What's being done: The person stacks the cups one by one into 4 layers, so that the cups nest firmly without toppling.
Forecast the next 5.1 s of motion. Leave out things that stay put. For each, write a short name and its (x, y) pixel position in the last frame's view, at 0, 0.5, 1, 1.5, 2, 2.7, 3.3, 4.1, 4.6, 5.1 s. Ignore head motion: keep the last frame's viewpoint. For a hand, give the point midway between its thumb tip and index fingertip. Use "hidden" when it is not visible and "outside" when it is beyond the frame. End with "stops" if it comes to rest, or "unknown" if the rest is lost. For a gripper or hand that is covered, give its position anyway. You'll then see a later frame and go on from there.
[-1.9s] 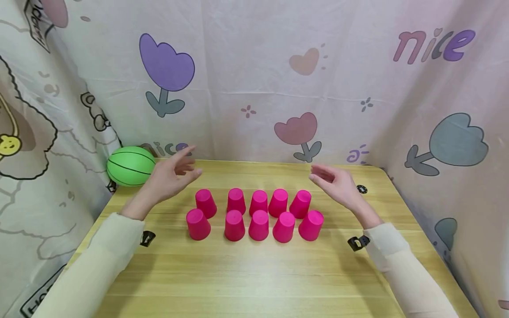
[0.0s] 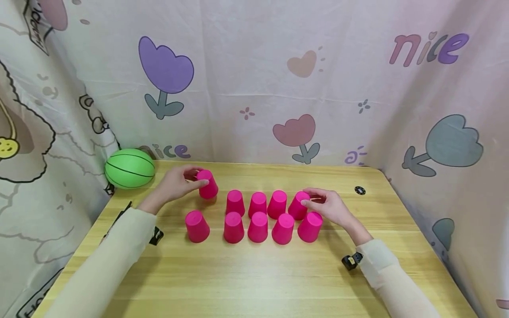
pink plastic cup: (207, 184) (217, 166) (229, 159) (239, 163) (239, 168) stops
pink plastic cup: (299, 206) (299, 206) (299, 206) (299, 205) (299, 205) (300, 205) (300, 202) (286, 165) (268, 161) (258, 166)
left hand: (199, 177) (211, 159) (222, 152) (235, 157) (235, 162) (231, 157) (213, 155) (191, 203) (183, 218) (186, 221)
right hand: (299, 198) (299, 198) (300, 198) (299, 198) (299, 198) (299, 198) (298, 196) (283, 158) (264, 154) (252, 160)

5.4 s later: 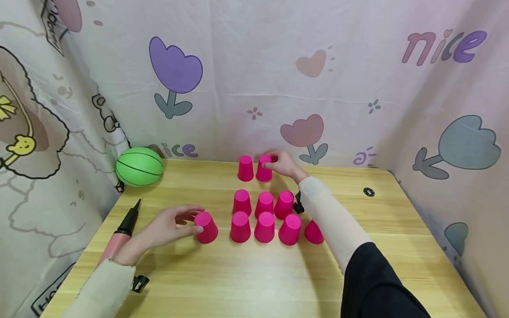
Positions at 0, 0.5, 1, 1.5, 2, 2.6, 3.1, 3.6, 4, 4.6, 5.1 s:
pink plastic cup: (206, 227) (206, 228) (206, 228) (206, 228) (205, 225) (210, 202) (217, 184) (224, 172) (227, 168) stops
left hand: (196, 222) (196, 224) (196, 225) (197, 225) (196, 220) (204, 197) (210, 177) (216, 166) (219, 162) stops
right hand: (259, 162) (258, 163) (257, 163) (263, 158) (288, 162) (308, 197) (319, 218) (318, 224) stops

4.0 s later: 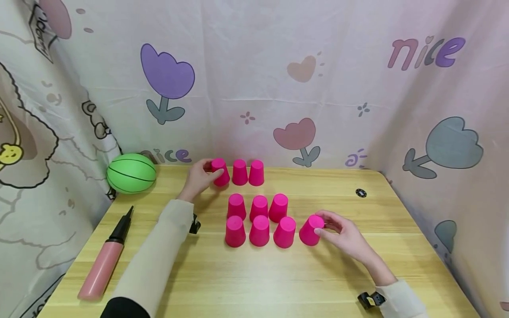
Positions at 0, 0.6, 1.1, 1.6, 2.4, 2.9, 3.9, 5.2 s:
pink plastic cup: (312, 230) (312, 230) (311, 229) (312, 230) (312, 229) (311, 225) (293, 181) (274, 174)
left hand: (213, 166) (215, 167) (216, 168) (216, 168) (209, 165) (207, 175) (228, 198) (233, 203)
right hand: (312, 226) (312, 226) (311, 226) (311, 225) (311, 226) (311, 220) (291, 175) (270, 169)

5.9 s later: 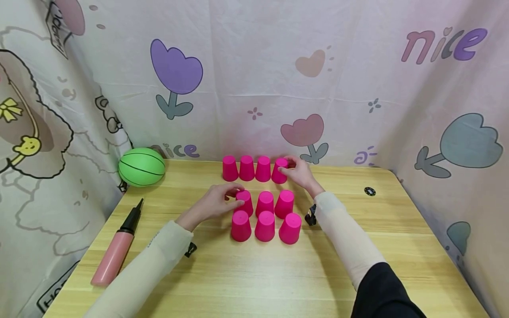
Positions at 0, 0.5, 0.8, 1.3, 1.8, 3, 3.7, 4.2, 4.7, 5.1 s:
pink plastic cup: (244, 201) (244, 202) (244, 202) (245, 202) (244, 198) (236, 154) (235, 149) stops
left hand: (239, 198) (238, 198) (239, 198) (240, 199) (238, 192) (231, 147) (228, 141) (230, 140) (230, 140) (225, 140)
right hand: (276, 165) (279, 162) (284, 164) (285, 183) (282, 196) stops

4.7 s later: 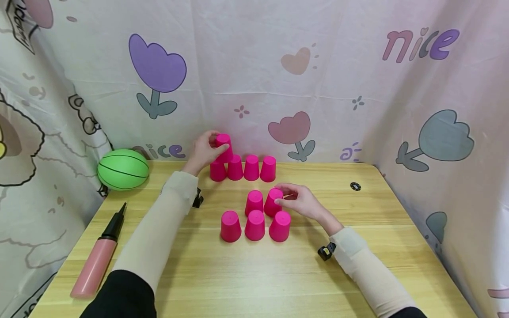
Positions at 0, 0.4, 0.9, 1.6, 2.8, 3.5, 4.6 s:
pink plastic cup: (274, 202) (274, 202) (273, 197) (269, 166) (264, 152) stops
pink plastic cup: (231, 226) (231, 226) (231, 226) (231, 226) (230, 227) (231, 226) (229, 210)
left hand: (217, 139) (212, 140) (207, 155) (220, 198) (224, 223) (225, 224) (223, 206)
right hand: (271, 196) (271, 196) (270, 191) (266, 159) (259, 143) (258, 141) (273, 146)

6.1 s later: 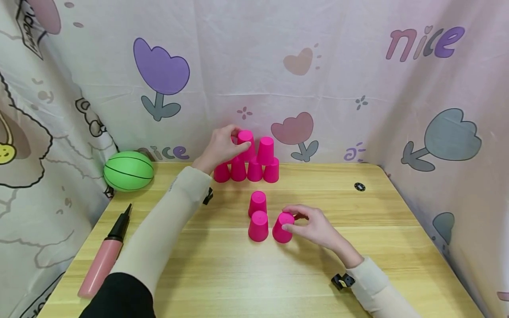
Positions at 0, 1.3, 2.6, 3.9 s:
pink plastic cup: (283, 228) (283, 228) (283, 227) (285, 184)
left hand: (241, 139) (239, 143) (236, 141) (247, 212)
right hand: (279, 222) (278, 223) (278, 224) (280, 177)

